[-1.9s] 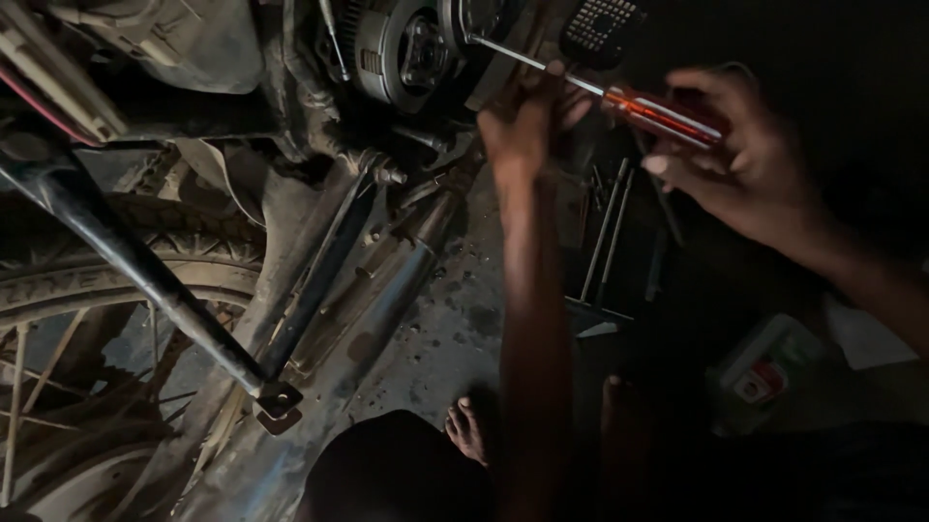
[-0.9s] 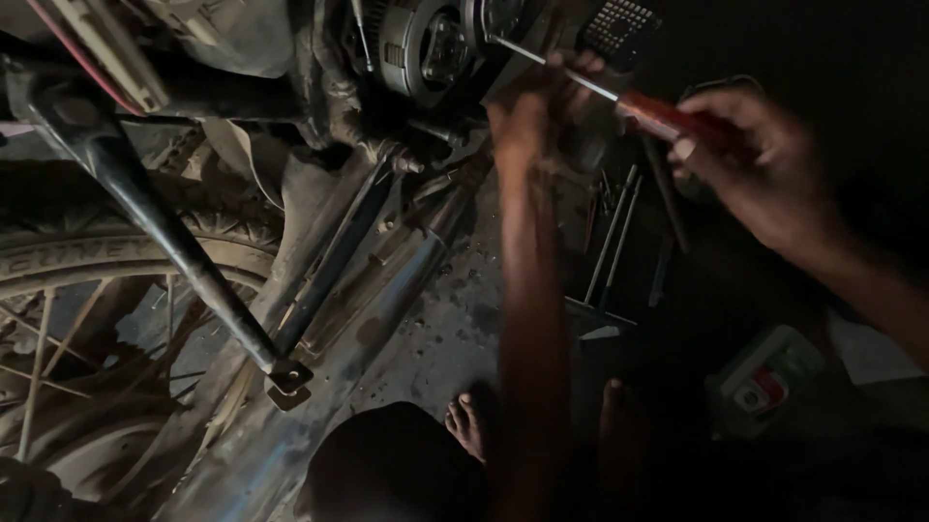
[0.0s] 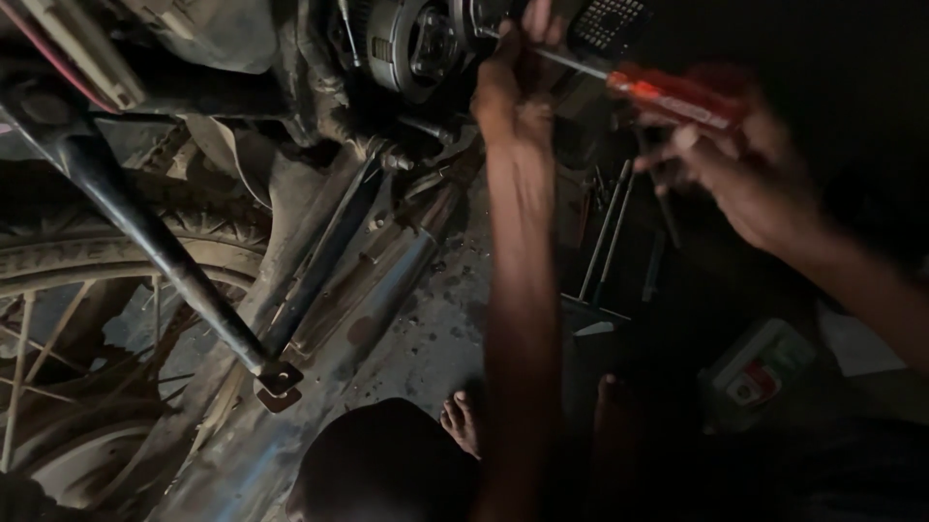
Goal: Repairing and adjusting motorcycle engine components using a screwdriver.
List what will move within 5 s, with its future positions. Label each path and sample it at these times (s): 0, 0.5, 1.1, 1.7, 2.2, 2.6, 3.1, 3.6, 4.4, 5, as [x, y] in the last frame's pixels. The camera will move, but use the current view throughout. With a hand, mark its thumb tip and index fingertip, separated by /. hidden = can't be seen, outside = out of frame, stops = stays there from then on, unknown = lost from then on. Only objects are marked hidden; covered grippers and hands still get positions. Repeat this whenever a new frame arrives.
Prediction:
red-handled screwdriver: [613, 78] [613, 104] [672, 68] [669, 25] [675, 20] [667, 29] [664, 52] [680, 46] [665, 76] [656, 53]
left hand: [508, 30]/[519, 13] [494, 18]/outside [492, 32]/outside [541, 7]/outside [549, 4]/outside outside unknown
right hand: [674, 143]/[685, 72] [659, 155]/[652, 113] [734, 123]/[730, 86] [735, 72]/[730, 42] [760, 65]/[736, 38] [722, 88]/[736, 33] [734, 79]/[691, 91] [758, 71]/[712, 91] [733, 89]/[692, 94] [711, 72]/[691, 77]

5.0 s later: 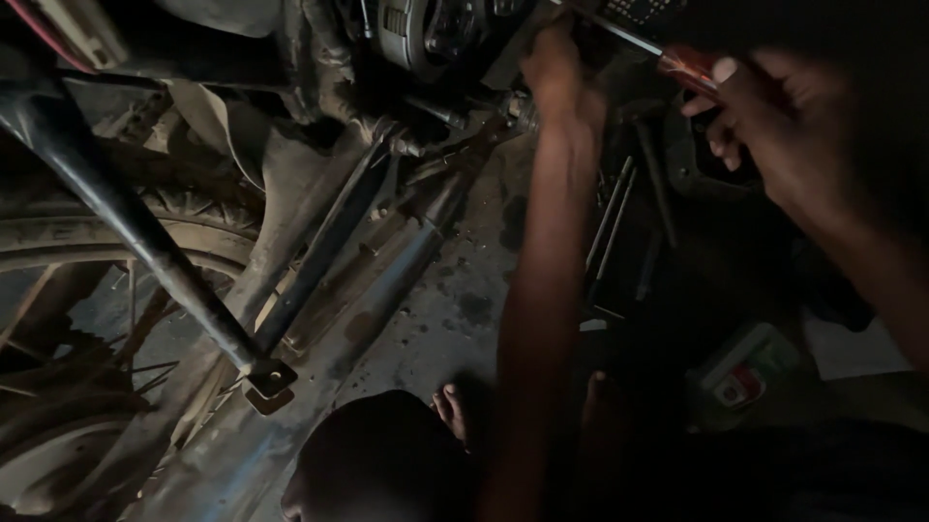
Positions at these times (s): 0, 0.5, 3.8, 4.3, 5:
red-handled screwdriver: [663, 54] [673, 50] [643, 284] stops
slim blue blade tool: [646, 268] [646, 268] hidden hidden [778, 145]
left hand: [560, 27]/[563, 8] [571, 27]/[570, 0] [533, 25]/[567, 35] unknown
right hand: [720, 73]/[699, 77] [751, 49]/[715, 70] [653, 304]/[665, 302] [644, 285]/[659, 285] [809, 151]/[796, 151]

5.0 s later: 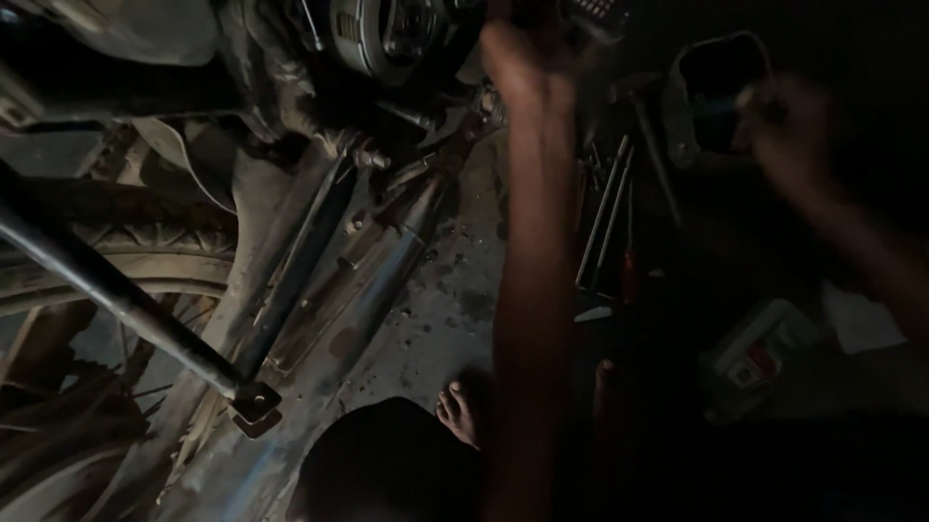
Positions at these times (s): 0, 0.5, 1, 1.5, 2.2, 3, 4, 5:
slim blue blade tool: [721, 106] outside outside outside outside outside outside outside
round metal rotor cover: hidden outside outside outside outside outside outside [510, 3]
left hand: [509, 20]/outside [501, 16]/[510, 16] outside outside outside outside outside [502, 17]/outside
right hand: [759, 107]/[748, 108] outside outside outside outside outside outside outside

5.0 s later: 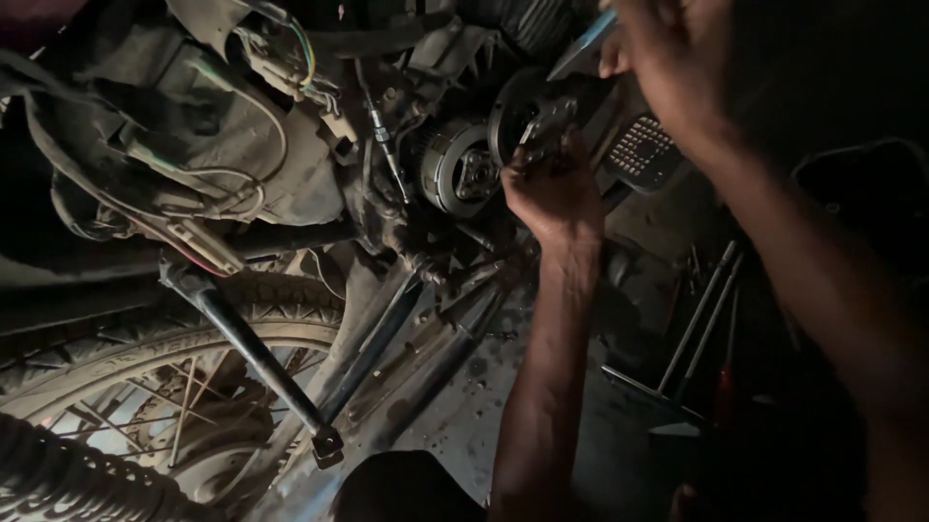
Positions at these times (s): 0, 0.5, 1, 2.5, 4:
slim blue blade tool: [589, 39] [697, 60] hidden [636, 336] [636, 336]
round metal rotor cover: [543, 130] [564, 135] [582, 147] [562, 144] [549, 151]
left hand: [515, 156]/[530, 133] [531, 160]/[536, 124] [547, 155]/[565, 123] [525, 140]/[536, 117] [519, 134]/[535, 109]
right hand: outside/[613, 19] outside/[801, 47] [591, 154]/[584, 137] [675, 111]/[663, 103] [527, 95]/[525, 80]

